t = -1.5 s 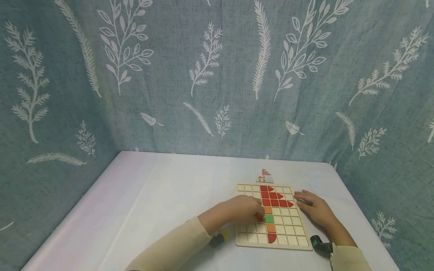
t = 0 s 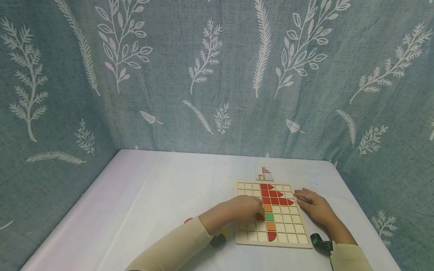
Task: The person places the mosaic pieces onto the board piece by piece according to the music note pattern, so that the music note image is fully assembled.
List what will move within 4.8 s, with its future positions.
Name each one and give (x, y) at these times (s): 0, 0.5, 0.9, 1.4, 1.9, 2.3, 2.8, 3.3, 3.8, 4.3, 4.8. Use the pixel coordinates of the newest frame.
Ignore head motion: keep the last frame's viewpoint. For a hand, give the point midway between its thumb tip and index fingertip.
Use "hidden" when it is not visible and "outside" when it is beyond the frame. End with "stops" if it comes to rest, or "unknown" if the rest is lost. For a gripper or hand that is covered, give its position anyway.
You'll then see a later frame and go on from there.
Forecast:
red quarter-circle tile: (188, 220) (188, 220) hidden hidden hidden hidden (187, 220) (189, 219) (196, 211) (212, 207) (234, 212)
left hand: (253, 218) (253, 215) (238, 212) (220, 213) (203, 219) (193, 217) (184, 219) (188, 221) (190, 213) (207, 210) (230, 213)

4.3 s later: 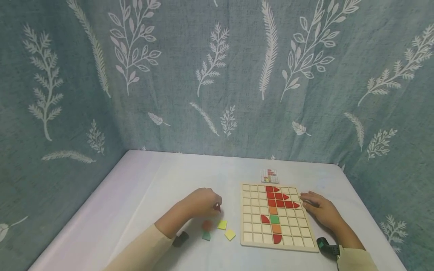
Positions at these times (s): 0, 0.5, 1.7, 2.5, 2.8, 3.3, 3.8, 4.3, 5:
red quarter-circle tile: (218, 208) (239, 213) (259, 219) stops
left hand: (213, 210) (235, 215) (253, 220) (256, 219) (254, 218) (255, 218) (256, 219) (256, 219) (240, 216)

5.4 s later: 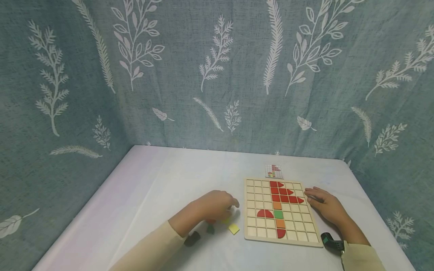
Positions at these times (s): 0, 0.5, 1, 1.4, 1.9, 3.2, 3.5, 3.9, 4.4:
orange square tile: (211, 221) (211, 221) (211, 221) (212, 219) (211, 217) (248, 221) (256, 223) (259, 224) (261, 224)
left hand: (229, 210) (215, 211) (211, 214) (212, 215) (210, 218) (244, 221) (252, 223) (257, 224) (258, 227)

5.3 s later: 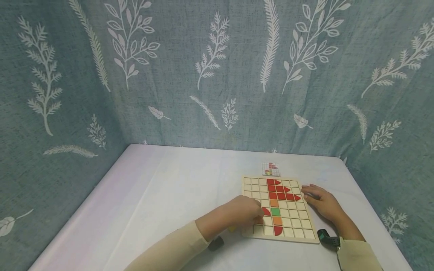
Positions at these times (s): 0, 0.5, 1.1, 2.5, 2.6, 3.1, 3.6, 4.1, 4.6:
yellow square tile: hidden hidden hidden (226, 215) (228, 213) (240, 213) (258, 217) (267, 221) (269, 221)
left hand: (256, 222) (255, 223) (243, 218) (223, 217) (224, 216) (237, 213) (254, 219) (262, 223) (265, 223)

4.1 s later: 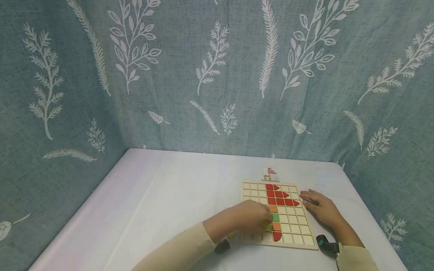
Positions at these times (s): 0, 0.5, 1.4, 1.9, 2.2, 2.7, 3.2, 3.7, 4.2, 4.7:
left hand: (262, 228) (264, 228) (262, 227) (264, 227) (264, 227) (262, 227) (246, 223) (231, 227) (224, 228) (225, 228)

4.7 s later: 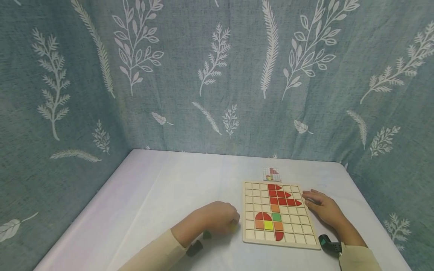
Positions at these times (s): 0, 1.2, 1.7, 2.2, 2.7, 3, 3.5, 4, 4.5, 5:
yellow square tile: (233, 225) (263, 234) (270, 237) (270, 236) (271, 235) (272, 237) (270, 238) stops
left hand: (227, 228) (256, 233) (262, 236) (264, 236) (266, 235) (266, 236) (264, 234) (263, 234) (262, 236) (253, 232)

